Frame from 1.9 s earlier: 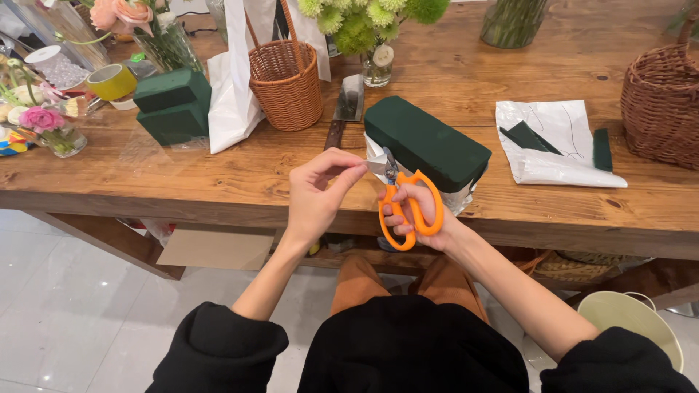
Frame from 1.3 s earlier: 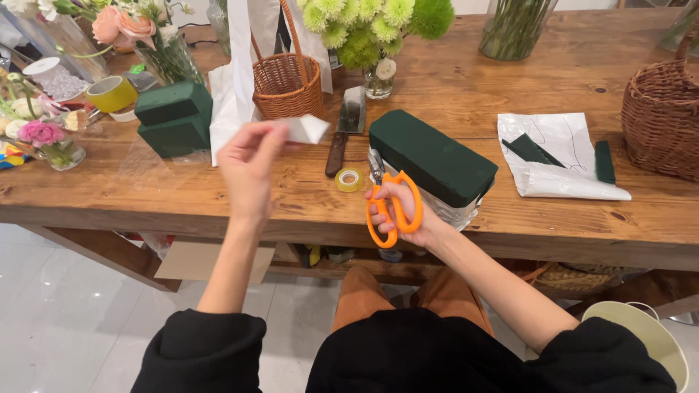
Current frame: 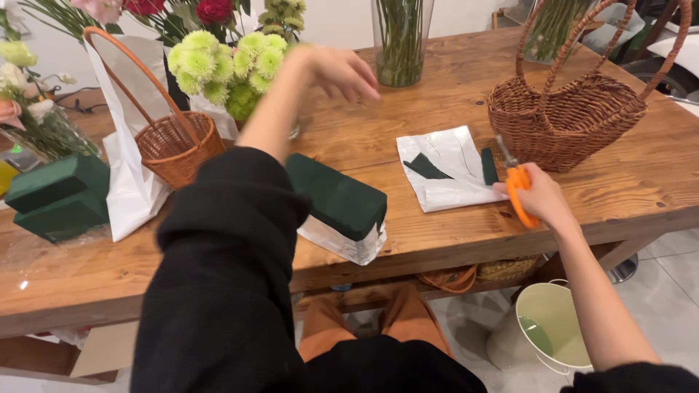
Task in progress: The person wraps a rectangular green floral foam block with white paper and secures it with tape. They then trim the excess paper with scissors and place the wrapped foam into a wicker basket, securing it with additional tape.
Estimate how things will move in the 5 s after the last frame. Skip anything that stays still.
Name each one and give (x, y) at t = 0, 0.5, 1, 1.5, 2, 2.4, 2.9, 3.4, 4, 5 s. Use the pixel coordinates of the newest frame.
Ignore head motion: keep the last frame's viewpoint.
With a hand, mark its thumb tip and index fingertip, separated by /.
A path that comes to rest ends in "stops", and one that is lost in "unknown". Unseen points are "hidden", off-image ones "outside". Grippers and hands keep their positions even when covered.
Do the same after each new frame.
green foam block wrapped in white paper: (336, 204) (341, 196) (325, 209) (314, 217) (317, 224) (298, 216) (296, 218) (327, 199) (551, 42) (557, 128)
orange-handled scissors: (517, 186) (428, 159) (453, 166) (458, 173) (451, 190) stops
large two-handled wicker basket: (562, 120) (562, 120) (562, 120) (562, 120) (571, 121) (535, 157) (552, 167) (556, 172) (540, 169) (517, 184)
white paper sheet: (446, 168) (390, 147) (364, 151) stops
flat green foam offcuts: (426, 168) (374, 148) (344, 154) stops
left hand: (379, 99)/(377, 90) (329, 238)/(386, 188) (329, 234)/(365, 216) (282, 187)/(249, 164) (348, 207)/(285, 172) (306, 233)/(311, 154) (327, 221)/(281, 162) (346, 204)/(301, 152) (546, 58)/outside (570, 152)/(579, 84)
right hand: (494, 188)/(512, 179) (417, 184)/(424, 158) (451, 202)/(453, 182) (472, 190)/(471, 169) (526, 150)/(551, 126) (492, 194)/(508, 171) (499, 201)/(513, 167) (691, 158)/outside (620, 159)/(640, 125) (611, 152)/(612, 130)

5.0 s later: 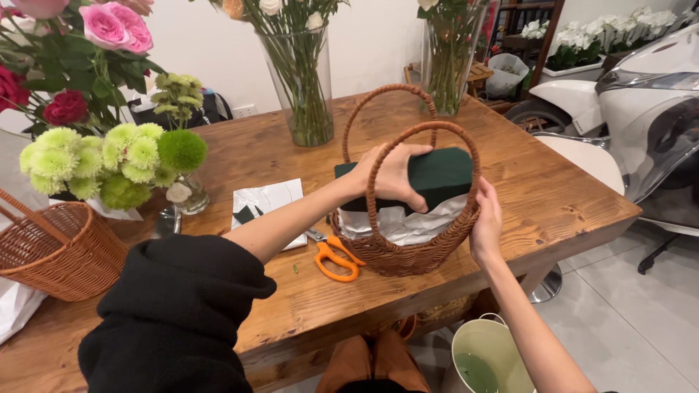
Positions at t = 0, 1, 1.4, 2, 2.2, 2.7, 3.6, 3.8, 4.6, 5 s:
green foam block wrapped in white paper: (415, 188) (408, 189) (406, 192) (409, 194) (411, 195) (410, 197) (404, 203) (405, 202) (396, 204) (404, 203)
left hand: (428, 209)/(432, 145) (413, 209)/(419, 152) (413, 212)/(421, 157) (416, 217)/(421, 162) (419, 219)/(424, 163) (419, 221)/(423, 166) (365, 155)/(331, 170) (382, 164)/(348, 183) (369, 177)/(355, 191) (378, 172)/(363, 185)
right hand: (481, 196)/(479, 176) (472, 197)/(459, 197) (468, 191)/(461, 191) (476, 150)/(458, 149) (440, 169)/(440, 154) (439, 174)/(437, 158) (416, 147)/(444, 143) (400, 157)/(421, 168) (373, 166)/(413, 174) (387, 165)/(421, 175)

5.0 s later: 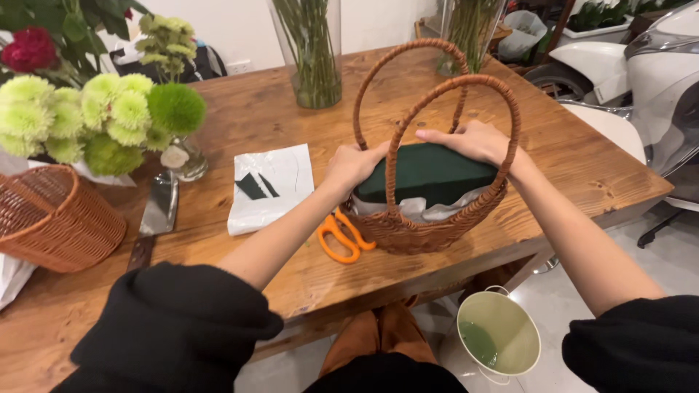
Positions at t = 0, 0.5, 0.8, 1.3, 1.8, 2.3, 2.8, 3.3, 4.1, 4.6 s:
green foam block wrapped in white paper: (426, 179) (433, 173) (431, 174) (428, 166) (430, 165) (429, 165) (428, 165) (425, 162) stops
large two-handled wicker basket: (426, 216) (429, 217) (428, 222) (426, 213) (427, 211) (428, 211) (428, 212) (424, 207) (424, 207) (420, 201)
left hand: (400, 144)/(380, 157) (352, 154)/(348, 145) (361, 182)/(333, 158) (340, 149)/(353, 136) (359, 147)/(359, 136) (371, 150)/(362, 126) (370, 151)/(361, 127) (368, 154)/(355, 130) (368, 153)/(354, 131) (334, 124)/(333, 128)
right hand: (410, 136)/(444, 148) (482, 117)/(481, 113) (477, 140)/(472, 130) (521, 129)/(492, 137) (518, 125)/(491, 139) (501, 135)/(486, 134) (489, 143)/(484, 138) (488, 130)/(476, 129) (486, 136)/(476, 131) (547, 115)/(521, 112)

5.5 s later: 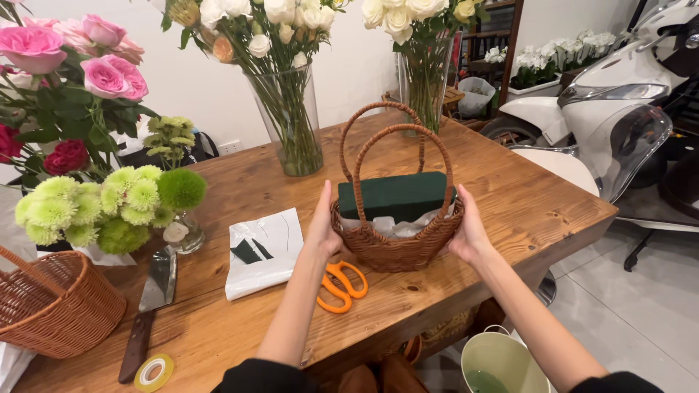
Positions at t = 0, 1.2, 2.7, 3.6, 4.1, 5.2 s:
orange-handled scissors: (340, 284) (340, 285) (390, 283) (390, 280) (394, 280) (314, 318)
white paper sheet: (263, 252) (263, 252) (263, 252) (277, 276) (285, 268) (142, 377)
small white paper strip: hidden hidden hidden hidden (330, 263) (154, 311)
long green foam strip: hidden (340, 246) (313, 224) (283, 269) hidden outside
left hand: (333, 168)/(341, 197) (311, 285)/(312, 277) (314, 239)/(312, 226) (289, 302)/(288, 299) (274, 266)/(272, 261) (138, 380)/(128, 373)
right hand: (460, 181)/(435, 198) (360, 286)/(354, 260) (406, 292)/(388, 278) (405, 289)/(387, 275) (408, 291)/(390, 275) (333, 316)/(320, 294)

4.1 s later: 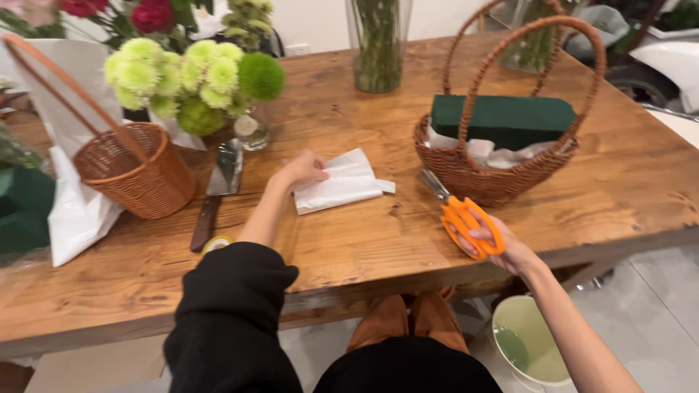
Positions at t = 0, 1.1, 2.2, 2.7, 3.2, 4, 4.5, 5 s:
orange-handled scissors: (464, 218) (370, 232) (374, 210) (370, 211) (360, 220) (380, 216) stops
white paper sheet: (339, 182) (205, 246) (264, 194) (297, 190) (280, 192) stops
yellowish roll of clear tape: (217, 245) (217, 245) (217, 245) (217, 245) (219, 251) (449, 220) (455, 203) (384, 151)
small white paper strip: (386, 187) (217, 193) (243, 180) (259, 169) stops
long green foam strip: hidden (229, 289) (289, 212) (285, 202) stops
left hand: (327, 178)/(326, 172) (200, 249)/(192, 241) (244, 181)/(234, 178) (250, 182)/(248, 173) (223, 265)/(223, 239) (454, 243)/(441, 220) (457, 212)/(444, 221) (417, 156)/(388, 169)
right hand: (469, 234)/(450, 213) (383, 238)/(372, 215) (377, 218)/(387, 194) (372, 221)/(382, 195) (370, 221)/(374, 200) (463, 215)/(462, 204) (463, 191)/(459, 193) (479, 138)/(475, 140)

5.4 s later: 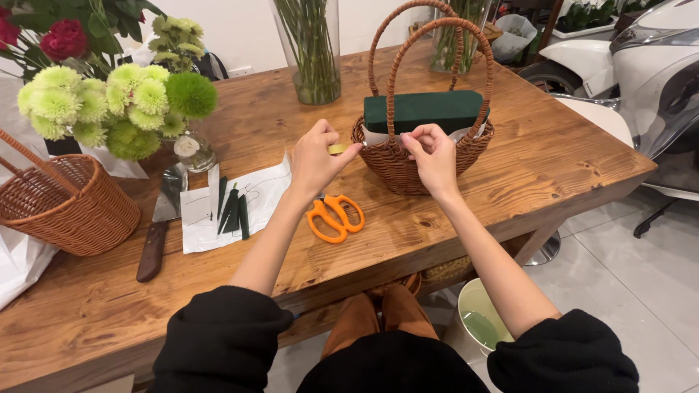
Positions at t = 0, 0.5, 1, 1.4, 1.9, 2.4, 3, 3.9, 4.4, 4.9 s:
yellowish roll of clear tape: (335, 148) (344, 141) (352, 134) (365, 127) (385, 107) (418, 94) (436, 165) (405, 176) stops
left hand: (359, 148)/(330, 159) (364, 140)/(341, 149) (370, 134)/(349, 141) (378, 121)/(358, 125) (406, 108)/(379, 105) (401, 112)/(401, 80) (342, 111)/(353, 107) unknown
right hand: (405, 136)/(410, 135) (399, 134)/(405, 135) (401, 137)/(394, 131) (396, 143)/(393, 138) (434, 117)/(426, 103) (413, 92)/(417, 69) (434, 163)/(427, 147) (439, 187)/(445, 163) (463, 266)/(414, 238) (418, 254)/(377, 226)

